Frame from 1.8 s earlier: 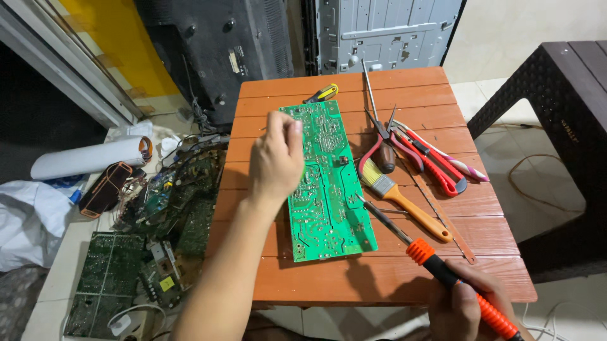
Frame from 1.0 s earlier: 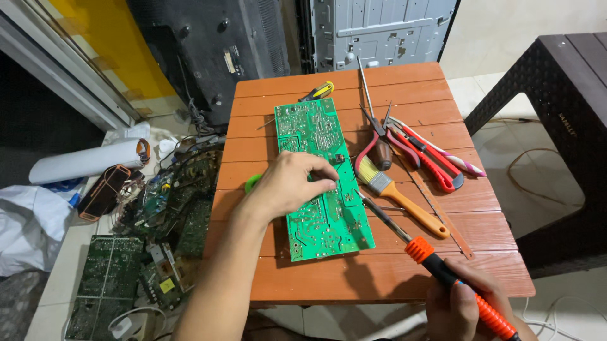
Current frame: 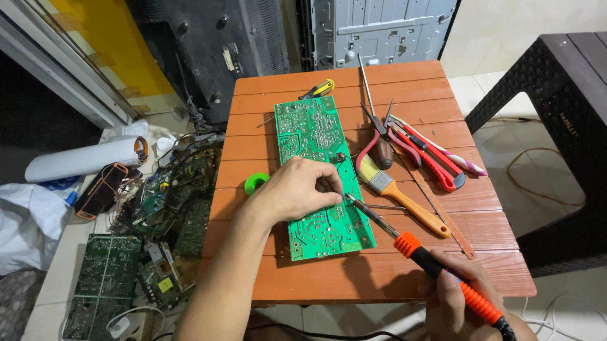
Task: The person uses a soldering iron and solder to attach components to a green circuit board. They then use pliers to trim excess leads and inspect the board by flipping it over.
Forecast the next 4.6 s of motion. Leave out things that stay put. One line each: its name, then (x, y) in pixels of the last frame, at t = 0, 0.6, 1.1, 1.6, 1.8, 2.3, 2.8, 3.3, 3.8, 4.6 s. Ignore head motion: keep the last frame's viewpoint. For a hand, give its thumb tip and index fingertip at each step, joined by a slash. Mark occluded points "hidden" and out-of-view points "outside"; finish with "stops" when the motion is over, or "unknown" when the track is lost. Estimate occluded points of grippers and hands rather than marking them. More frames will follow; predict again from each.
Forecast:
right hand: (450, 272)/(439, 251) (453, 271)/(443, 251) (453, 273)/(441, 254) (456, 276)/(444, 260) (454, 277)/(445, 260) (455, 278)/(445, 262) (452, 272)/(440, 252) (452, 275)/(441, 252) (459, 279)/(446, 258) (457, 282)/(446, 261)

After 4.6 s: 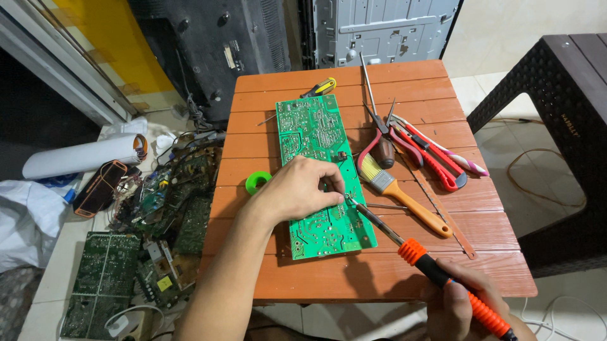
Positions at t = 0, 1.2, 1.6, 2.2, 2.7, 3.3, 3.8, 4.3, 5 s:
orange and black soldering iron: (426, 264) (430, 262) (428, 263) (427, 263) (424, 261) (423, 259) (425, 264) (434, 260) (432, 249)
green solder spool: (258, 182) (258, 182) (258, 182) (258, 182) (258, 182) (258, 182) (258, 182) (266, 194) (279, 213)
left hand: (339, 199)/(339, 195) (340, 199)/(339, 194) (339, 199)/(339, 194) (338, 199)/(338, 190) (338, 198)/(338, 189) (339, 199)/(338, 189) (339, 199)/(339, 189) (303, 179)/(301, 165) (297, 223)/(275, 191)
right hand: (459, 283)/(448, 261) (464, 280)/(451, 262) (463, 284)/(452, 262) (462, 285)/(451, 263) (455, 280)/(448, 256) (453, 278)/(444, 255) (458, 282)/(447, 258) (466, 282)/(452, 256) (434, 294)/(434, 265)

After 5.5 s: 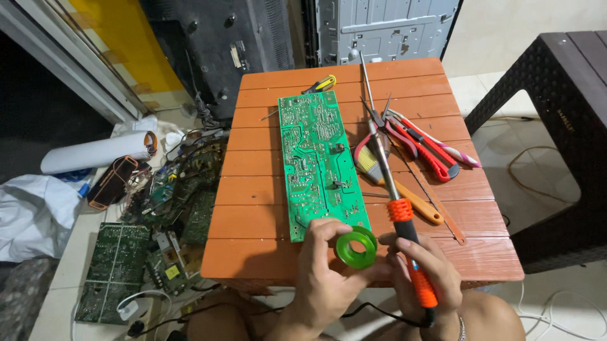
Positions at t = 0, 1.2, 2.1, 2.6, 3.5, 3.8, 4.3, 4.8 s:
orange and black soldering iron: (405, 227) (409, 246) (412, 235) stops
green solder spool: (357, 247) (367, 258) (359, 247) (319, 132) (329, 155) (329, 155) (330, 156) (334, 157)
left hand: (388, 265)/(349, 232) (399, 280)/(372, 234) (376, 258)/(349, 235) (331, 149)/(309, 127) (331, 165)/(321, 143) (333, 166)/(322, 144) stops
right hand: (396, 256)/(401, 243) (392, 269)/(410, 263) (406, 262)/(412, 251) (424, 275)/(424, 240) (441, 261)/(422, 235) (444, 257)/(422, 233) (447, 259)/(425, 233) (450, 258)/(425, 233)

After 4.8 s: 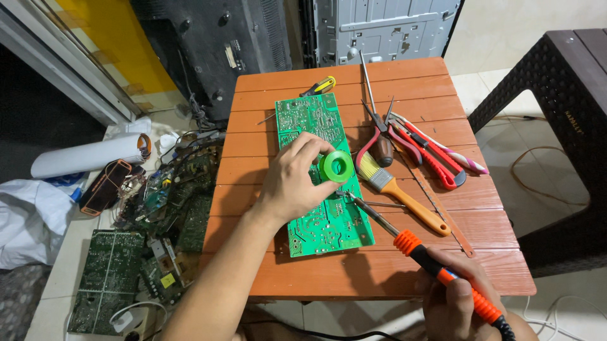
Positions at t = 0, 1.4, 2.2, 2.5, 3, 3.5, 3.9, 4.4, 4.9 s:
orange and black soldering iron: (422, 256) (431, 255) (243, 292) (110, 296) (183, 211) (205, 226) stops
green solder spool: (338, 167) (295, 131) (261, 152) stops
green and beige circuit board: (323, 182) (323, 182) (323, 182) (323, 182) (323, 182) (323, 182) (323, 182) (328, 168) (326, 170)
left hand: (339, 178)/(329, 156) (311, 139)/(287, 114) outside (123, 335)/outside (178, 224)/(178, 234) (189, 233)/(182, 241) (306, 183)/(315, 170) (334, 197)/(345, 187) (339, 193)/(347, 190)
right hand: (466, 281)/(437, 249) (478, 291)/(450, 251) outside/(241, 306) outside/(122, 315) (380, 313)/(392, 272) (455, 236)/(446, 219) (414, 150)/(411, 132) (407, 149)/(415, 144) (412, 139)/(422, 132)

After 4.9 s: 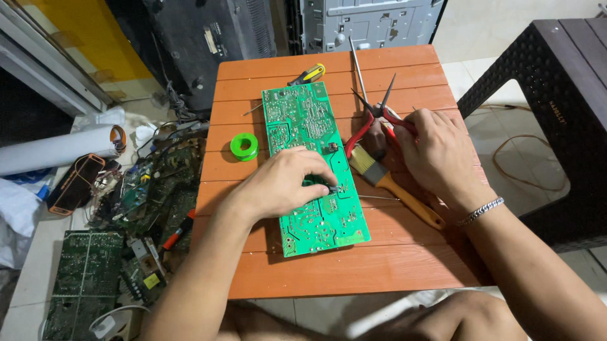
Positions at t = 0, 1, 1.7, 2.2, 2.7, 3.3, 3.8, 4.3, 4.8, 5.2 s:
green and beige circuit board: (313, 165) (313, 166) (318, 171) (319, 171) (319, 172) (323, 171) (323, 172) (318, 170) (372, 85) (345, 91)
red-handled needle-nose pliers: (376, 113) (373, 115) (370, 118) (369, 120) (369, 120) (346, 154) stops
small black electronic component: (332, 189) hidden hidden (345, 190) (347, 188) (348, 189) (348, 189) (348, 189) hidden hidden
left hand: (326, 190)/(335, 187) (336, 186)/(341, 187) (341, 183)/(345, 186) (339, 188)/(348, 183) (343, 187)/(353, 182) (302, 136)/(310, 120) (300, 142)/(299, 128) (246, 110)/(252, 95) (250, 106)/(218, 77) (245, 105)/(226, 91)
right hand: (400, 132)/(410, 124) (393, 136)/(404, 129) (389, 139)/(400, 131) (388, 141)/(400, 134) (388, 141)/(399, 133) (363, 174)/(357, 179) (358, 194)/(346, 190) (324, 267)/(305, 241) (512, 64)/(489, 67) (463, 80)/(450, 92)

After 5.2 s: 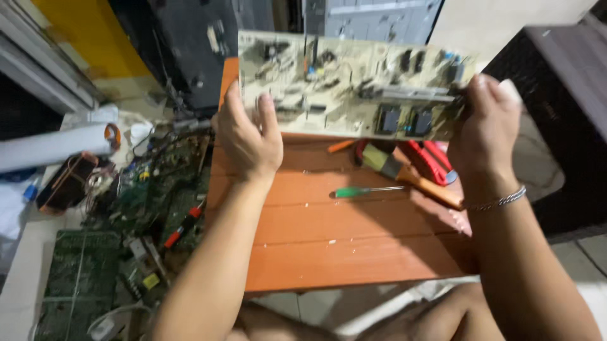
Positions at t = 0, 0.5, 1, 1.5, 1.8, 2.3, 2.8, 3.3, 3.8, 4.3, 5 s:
green and beige circuit board: (356, 87) (356, 94) (355, 93) (359, 93) (361, 93) (368, 94) (371, 93) (375, 94) (373, 98) (369, 101) (365, 104)
left hand: (262, 99)/(240, 84) (253, 101)/(241, 86) (248, 102)/(243, 87) (249, 103)/(242, 87) (251, 103)/(243, 88) (259, 103)/(253, 95) (261, 103)/(258, 101) (264, 104)/(257, 101) (265, 103)/(259, 109) (254, 110)/(267, 103) (258, 119)/(265, 102)
right hand: (474, 77)/(462, 89) (471, 81)/(454, 96) (470, 82)/(458, 103) (474, 85)/(463, 102) (478, 86)/(463, 99) (486, 85)/(468, 89) (488, 86)/(474, 91) (489, 86)/(478, 97) (488, 86)/(479, 103) (475, 85)/(474, 82) (470, 86)/(470, 85)

